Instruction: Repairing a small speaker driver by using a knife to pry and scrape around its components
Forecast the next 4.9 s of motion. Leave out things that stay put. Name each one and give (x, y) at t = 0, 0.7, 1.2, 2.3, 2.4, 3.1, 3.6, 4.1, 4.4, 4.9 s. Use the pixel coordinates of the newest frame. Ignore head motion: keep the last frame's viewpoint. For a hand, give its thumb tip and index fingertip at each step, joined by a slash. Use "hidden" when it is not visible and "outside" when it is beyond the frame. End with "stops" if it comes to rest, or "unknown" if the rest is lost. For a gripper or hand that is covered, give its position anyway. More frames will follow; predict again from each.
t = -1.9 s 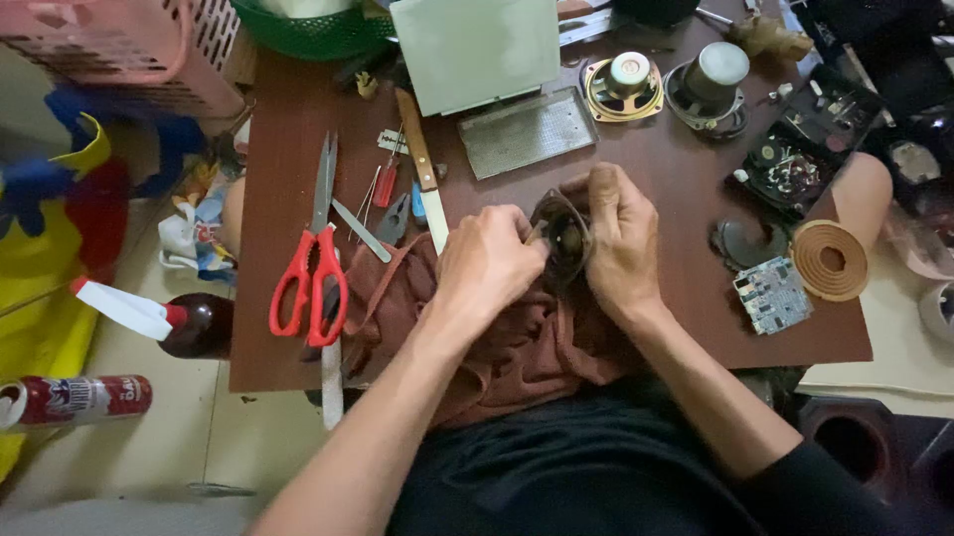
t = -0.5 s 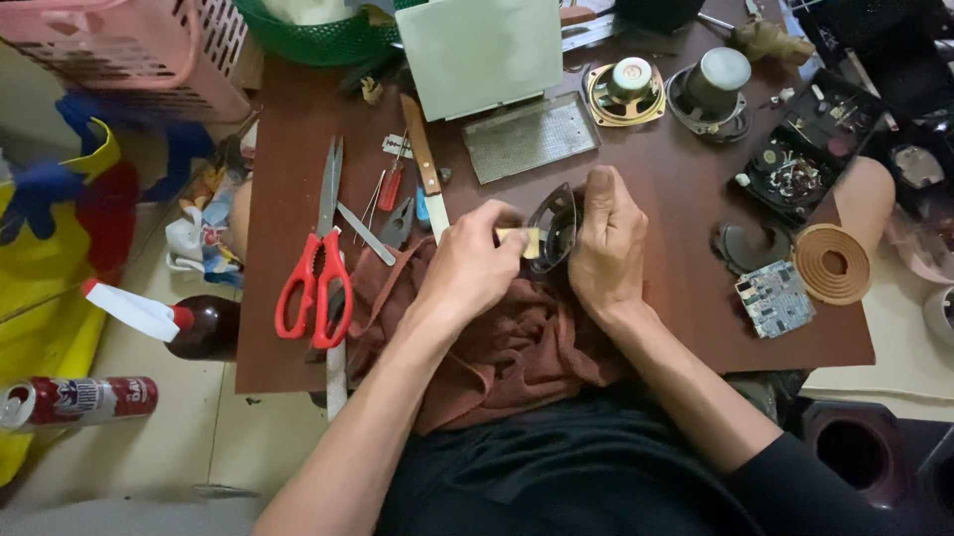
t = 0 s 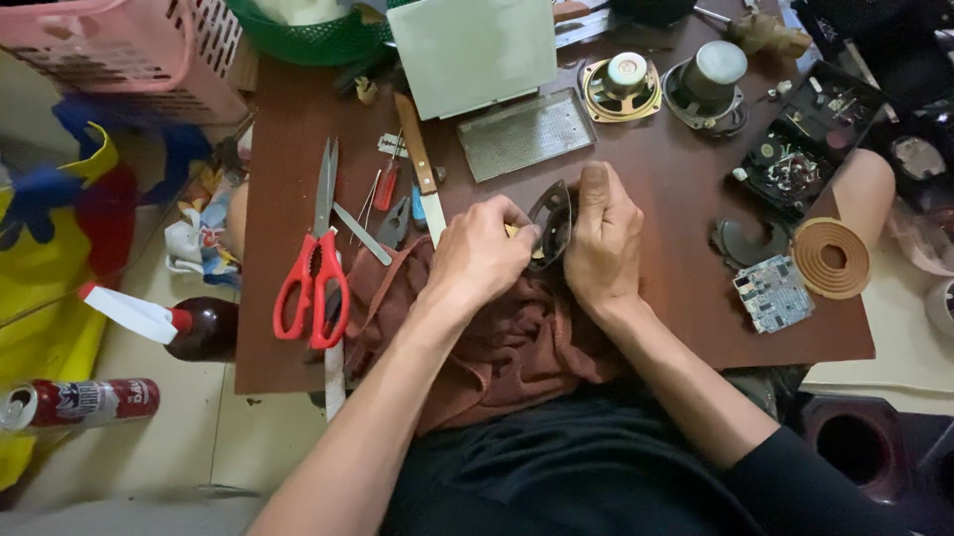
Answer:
small black speaker driver with metal frame: (555, 226) (555, 223) (554, 222) (551, 221) (550, 219) (552, 215) (547, 251) (585, 259) (570, 242) (553, 242)
small piece of yellow-backed sandpaper: (523, 240) hidden hidden (512, 243) (511, 243) (517, 238) (512, 238) (498, 225) (517, 205) hidden
left hand: (531, 229)/(529, 232) (533, 231)/(535, 241) (532, 236)/(540, 246) (517, 236)/(514, 236) (516, 233)/(515, 235) (513, 223)/(514, 223) (521, 232)/(525, 226) (495, 234)/(503, 214) (509, 226)/(518, 187) (532, 216)/(532, 208)
right hand: (600, 164)/(567, 203) (595, 163)/(569, 201) (597, 160)/(571, 201) (584, 136)/(559, 206) (584, 138)/(566, 206) (574, 125)/(552, 188) (573, 195)/(537, 190) (634, 245)/(594, 231) (615, 231)/(597, 229) (537, 287)/(582, 208)

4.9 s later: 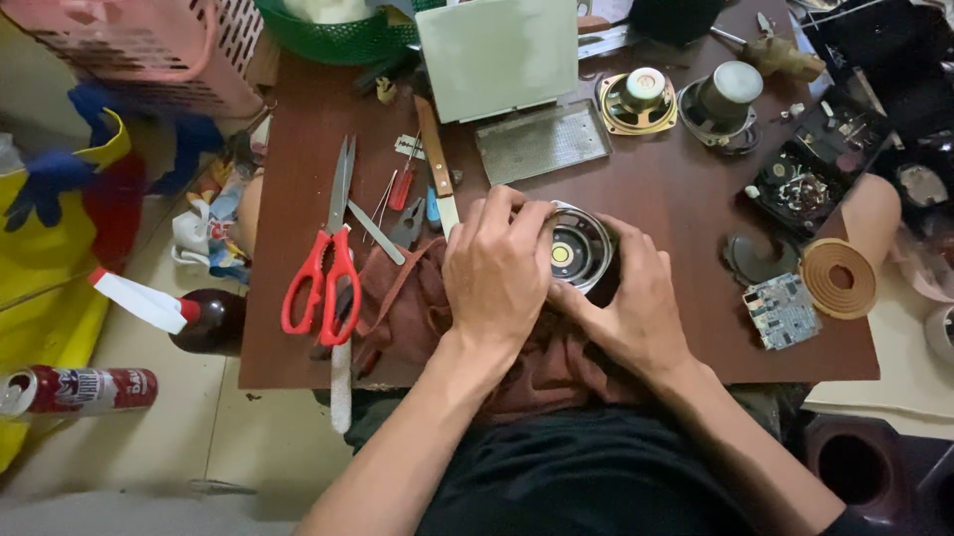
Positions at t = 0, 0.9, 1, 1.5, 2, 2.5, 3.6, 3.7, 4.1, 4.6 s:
small black speaker driver with metal frame: (568, 250) (578, 255) (578, 254) (560, 246) (553, 240) (552, 241) (552, 235) stops
left hand: (549, 223)/(549, 215) (579, 231)/(583, 232) (581, 231)/(585, 230) (541, 215)/(547, 211) (549, 221)/(538, 215) (560, 208)/(552, 206) (515, 212)/(515, 198) (516, 214)/(514, 210) (509, 213)/(507, 211) (518, 215)/(511, 210)
right hand: (550, 294)/(597, 217) (556, 291)/(594, 220) (553, 295)/(594, 220) (542, 284)/(591, 221) (532, 280)/(583, 211) (531, 283)/(577, 228) (533, 280)/(596, 178) (523, 268)/(590, 181) (511, 261)/(576, 183) (508, 262)/(572, 183)

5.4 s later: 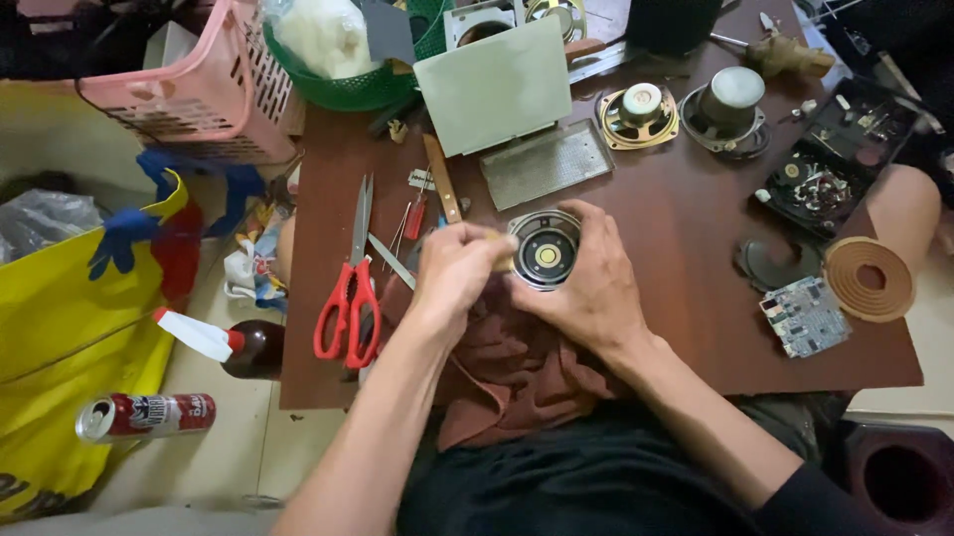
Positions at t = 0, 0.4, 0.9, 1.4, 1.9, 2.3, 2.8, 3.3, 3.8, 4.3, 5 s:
small piece of yellow-backed sandpaper: (502, 250) (504, 229) (505, 228) (514, 212) (498, 231) (502, 237) (504, 231) (506, 225) (500, 233) (526, 222) (495, 238)
left hand: (517, 248)/(509, 245) (521, 240)/(509, 235) (526, 241)/(512, 240) (536, 222)/(524, 220) (518, 239)/(509, 228) (506, 232)/(512, 232) (524, 219)/(513, 228) (507, 228)/(505, 242) (504, 239)/(499, 249) (531, 222)/(517, 223) (506, 242)/(504, 248)
right hand: (510, 289)/(561, 208) (514, 285)/(562, 202) (520, 285)/(560, 198) (523, 288)/(557, 198) (519, 289)/(559, 196) (511, 271)/(556, 196) (517, 271)/(552, 202) (506, 274)/(553, 204) (511, 267)/(549, 204) (508, 273)/(548, 204) (509, 257)/(563, 202)

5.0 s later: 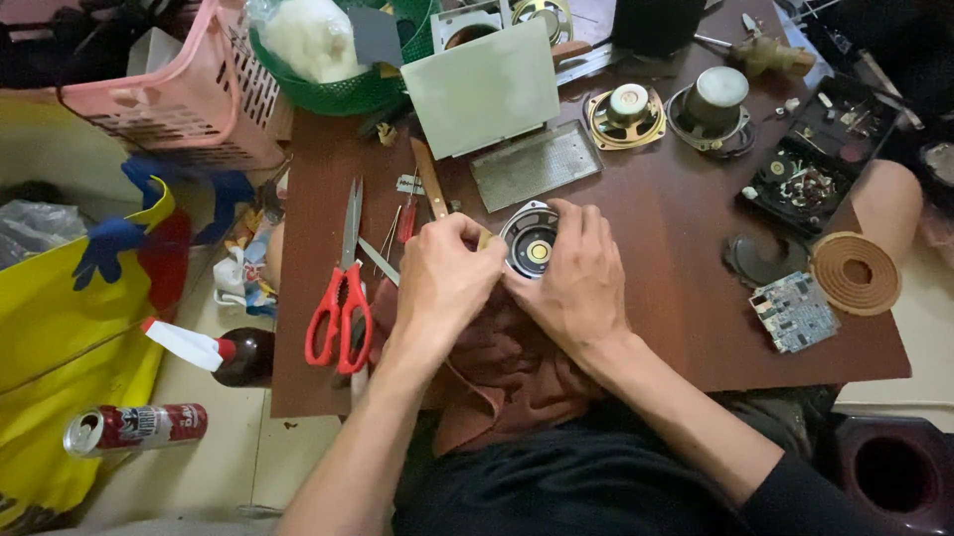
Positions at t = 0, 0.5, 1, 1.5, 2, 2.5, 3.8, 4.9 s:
small black speaker driver with metal frame: (534, 244) (535, 243) (536, 243) (522, 293) (538, 254) (547, 255) stops
small piece of yellow-backed sandpaper: (486, 240) (492, 225) (497, 211) (454, 245) (481, 225) (545, 220) (559, 229) hidden
left hand: (497, 243)/(495, 249) (497, 230)/(498, 235) (503, 221)/(503, 228) (459, 237)/(444, 231) (459, 250)/(475, 214) (533, 230)/(537, 226) (554, 235)/(552, 227) (544, 226)/(542, 224)
right hand: (501, 258)/(553, 203) (504, 246)/(552, 205) (507, 260)/(557, 205) (502, 356)/(539, 221) (502, 291)/(578, 218) (524, 281)/(578, 223) (534, 286)/(573, 219) (539, 282)/(571, 226)

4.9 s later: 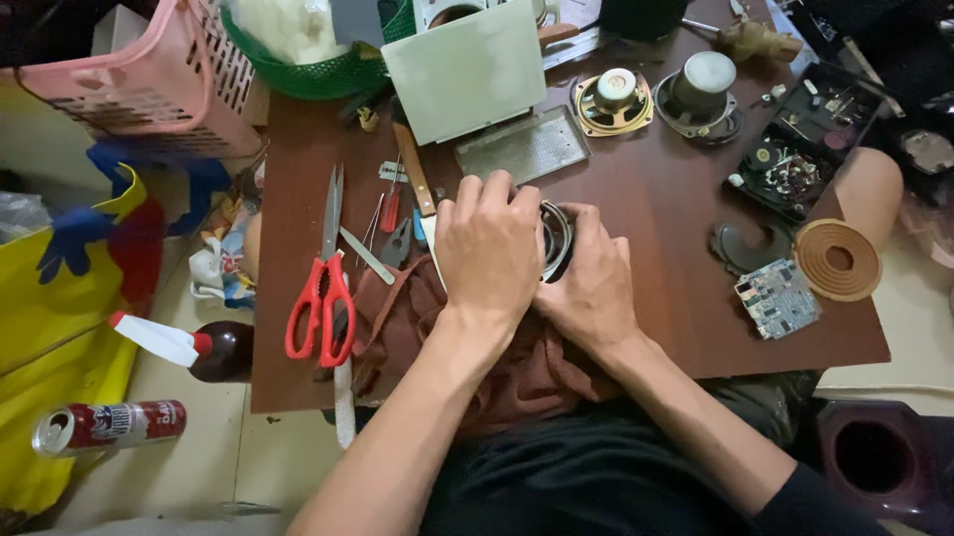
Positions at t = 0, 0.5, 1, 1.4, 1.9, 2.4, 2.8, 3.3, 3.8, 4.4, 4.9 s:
left hand: (529, 214)/(527, 212) (530, 211)/(532, 216) (526, 202)/(525, 189) (519, 208)/(519, 212) (517, 217)/(519, 215) (537, 219)/(541, 220) (534, 224)/(542, 218) (512, 220)/(511, 213) (520, 210)/(522, 211) (517, 208)/(511, 212) (511, 209)/(511, 215)
right hand: (524, 271)/(557, 214) (523, 273)/(556, 210) (521, 279)/(560, 212) (520, 283)/(556, 210) (519, 278)/(552, 208) (519, 278)/(549, 209) (532, 268)/(554, 211) (511, 274)/(550, 210) stops

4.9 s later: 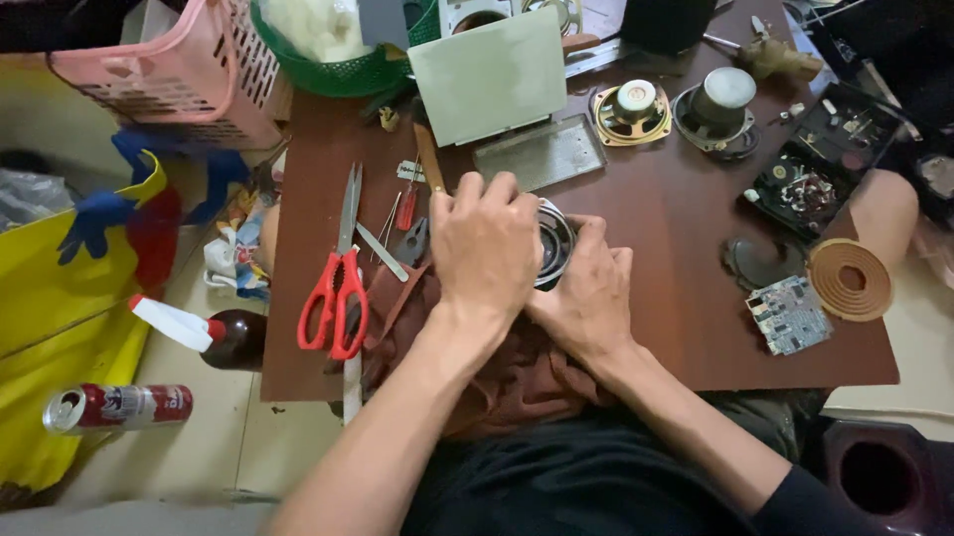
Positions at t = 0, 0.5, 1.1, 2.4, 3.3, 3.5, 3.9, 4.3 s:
small piece of yellow-backed sandpaper: hidden hidden hidden hidden hidden hidden (527, 238) (511, 217)
left hand: (527, 213)/(527, 220) (542, 222)/(545, 226) (538, 225)/(538, 224) (544, 224)/(546, 228) (506, 209)/(505, 213) (503, 213)/(498, 214) (525, 239)/(506, 210) (524, 223)/(519, 211)

